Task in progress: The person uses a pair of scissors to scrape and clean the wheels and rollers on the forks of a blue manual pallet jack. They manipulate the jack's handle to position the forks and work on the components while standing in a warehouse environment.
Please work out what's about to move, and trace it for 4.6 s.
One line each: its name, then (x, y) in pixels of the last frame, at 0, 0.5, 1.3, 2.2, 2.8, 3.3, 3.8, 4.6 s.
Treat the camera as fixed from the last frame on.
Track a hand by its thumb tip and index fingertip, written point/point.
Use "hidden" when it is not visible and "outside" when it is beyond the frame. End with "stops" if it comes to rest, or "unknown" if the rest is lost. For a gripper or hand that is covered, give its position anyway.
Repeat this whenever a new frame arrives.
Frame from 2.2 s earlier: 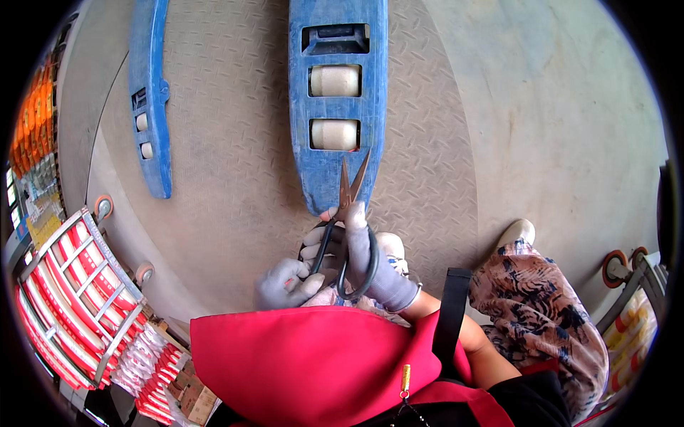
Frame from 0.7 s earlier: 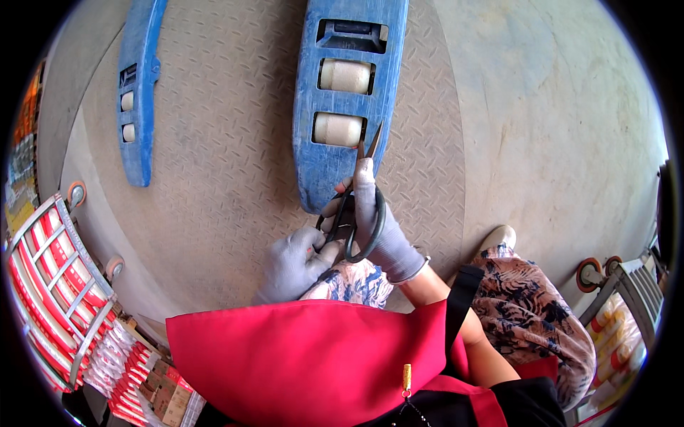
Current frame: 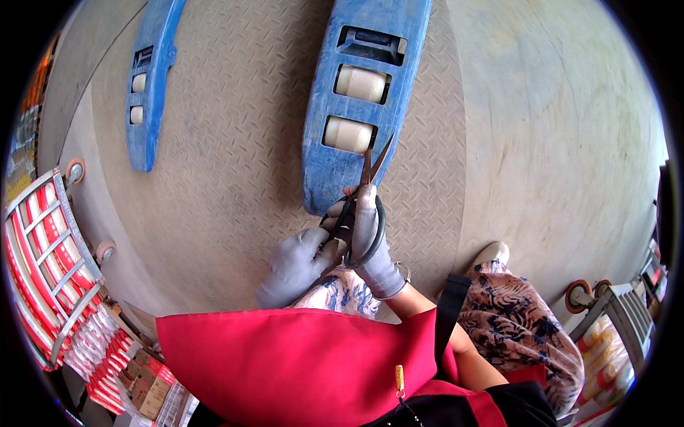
black-handled metal scissors: (362, 197) (365, 208) (358, 191) (367, 203) (376, 192) (433, 178) (452, 172) (458, 170)
left hand: (334, 248)/(324, 242) (340, 254)/(326, 251) (329, 238)/(322, 232) (348, 256)/(340, 258) (360, 245)/(355, 240) (349, 180)/(343, 167) (362, 147)/(351, 145) (285, 187)/(294, 182)
right hand: (370, 184)/(345, 193) (362, 203)/(347, 204) (356, 180)/(342, 189) (365, 190)/(352, 204) (366, 188)/(361, 194) (423, 175)/(419, 176) (438, 174)/(447, 168) (448, 176)/(459, 167)

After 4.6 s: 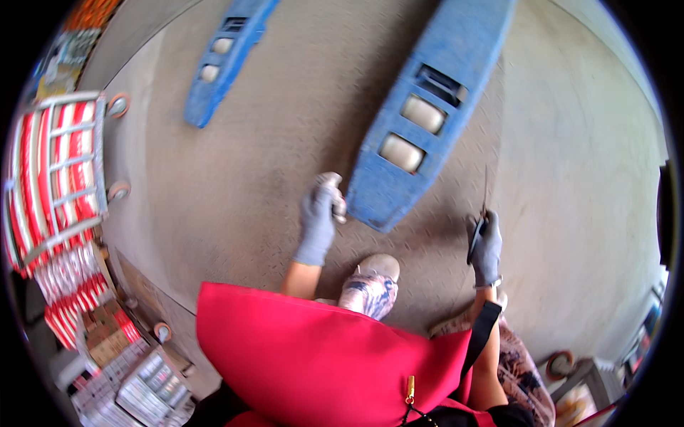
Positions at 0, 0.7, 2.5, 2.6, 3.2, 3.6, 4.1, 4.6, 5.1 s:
black-handled metal scissors: (482, 218) (496, 208) (547, 176) (533, 185) (640, 186) hidden hidden hidden hidden
left hand: (333, 183)/(341, 182) (311, 178)/(315, 164) (410, 220)/(434, 176) (526, 361)/(530, 293) (478, 278)/(474, 270) (397, 369)/(406, 362) unknown
right hand: (472, 221)/(483, 216) (489, 213)/(500, 205) (539, 193)/(543, 179) (533, 205)/(536, 192) (635, 208)/(637, 191) (613, 388)/(621, 371) unknown

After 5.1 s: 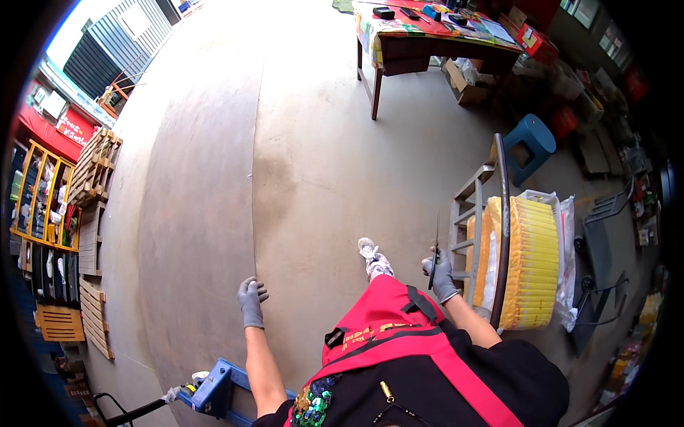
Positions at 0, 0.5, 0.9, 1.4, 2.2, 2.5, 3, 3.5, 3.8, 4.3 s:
black-handled metal scissors: (436, 251) (362, 100) (338, 47) (320, 11) (394, 6) (397, 7) (322, 20) (249, 58) (196, 112) (173, 156)
left hand: (257, 284)/(259, 279) (283, 249)/(287, 252) (266, 111)/(267, 113) (277, 78)/(279, 82) (285, 25)/(286, 29) (295, 22)/(296, 27) (338, 70)/(338, 72) (310, 88)/(312, 92) (293, 119)/(294, 123) (200, 259)/(202, 260)
right hand: (423, 258)/(430, 246) (354, 108)/(358, 102) (332, 52)/(335, 49) (316, 13)/(319, 13) (391, 8)/(397, 8) (387, 8)/(390, 8) (322, 22)/(323, 21) (246, 59)/(252, 58) (200, 114)/(196, 115) (172, 162)/(172, 159)

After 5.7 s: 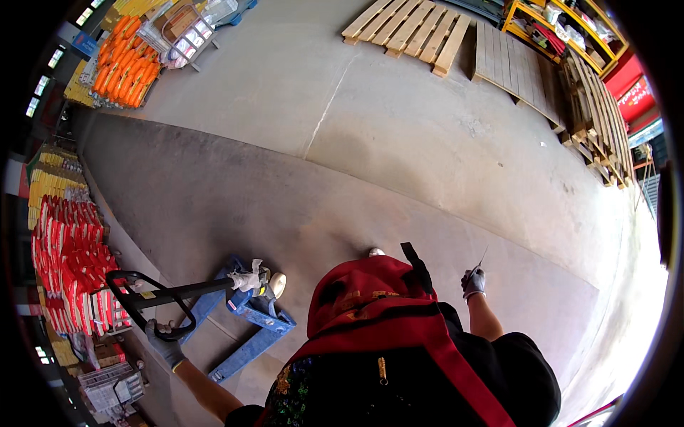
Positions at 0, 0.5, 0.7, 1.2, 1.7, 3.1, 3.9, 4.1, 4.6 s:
black-handled metal scissors: (477, 268) (396, 100) (372, 92) (276, 64) (293, 66) outside outside outside outside
blue manual pallet jack: (246, 304) (244, 288) (241, 293) (250, 284) (278, 265) (358, 157) (355, 118) (341, 102) (317, 76)
left hand: (148, 324)/(153, 324) (210, 231)/(210, 235) (270, 220)/(268, 226) (314, 163)/(310, 172) (377, 117)/(375, 122) (464, 16)/(463, 22) outside outside outside
right hand: (467, 269)/(470, 269) (392, 107)/(395, 103) (368, 101)/(370, 98) (279, 68)/(280, 71) (284, 71)/(285, 80) outside outside outside outside

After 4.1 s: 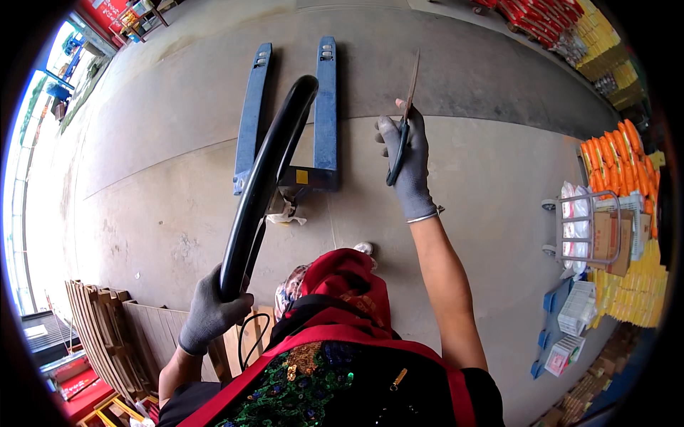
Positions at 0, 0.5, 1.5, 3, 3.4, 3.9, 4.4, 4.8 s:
black-handled metal scissors: (406, 115) (489, 73) (574, 209) (579, 295) (586, 303) (599, 305) (587, 345) (592, 334)
blue manual pallet jack: (294, 176) (450, 214) (534, 284) (559, 323) (566, 336) (556, 359) (542, 374) (543, 358)
left hand: (246, 298)/(242, 286) (490, 298)/(474, 284) (545, 317)/(545, 320) (545, 363)/(544, 365) (552, 368)/(552, 369) (561, 368)/(563, 368) (559, 365)/(565, 366) (570, 342)/(575, 343)
right hand: (382, 116)/(394, 101) (485, 84)/(473, 71) (570, 224)/(567, 207) (574, 305)/(576, 291) (583, 311)/(583, 299) (599, 307)/(596, 301) (589, 343)/(591, 338) (593, 331)/(593, 328)

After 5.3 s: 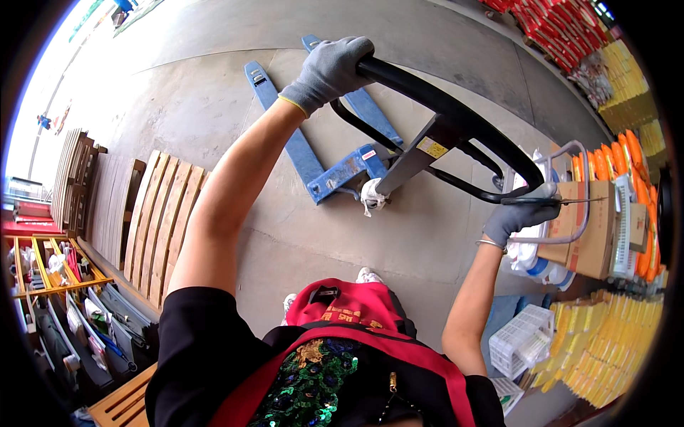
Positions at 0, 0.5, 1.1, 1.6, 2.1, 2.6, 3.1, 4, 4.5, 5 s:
black-handled metal scissors: (559, 202) (555, 80) (505, 3) outside outside outside outside outside outside outside
blue manual pallet jack: (353, 169) (399, 81) (415, 18) outside outside outside outside outside outside outside
left hand: (381, 70)/(370, 57) (422, 9)/(414, 6) outside outside outside outside outside outside outside outside
right hand: (552, 185)/(552, 188) (545, 69)/(545, 78) outside/(496, 5) outside outside outside outside outside outside outside

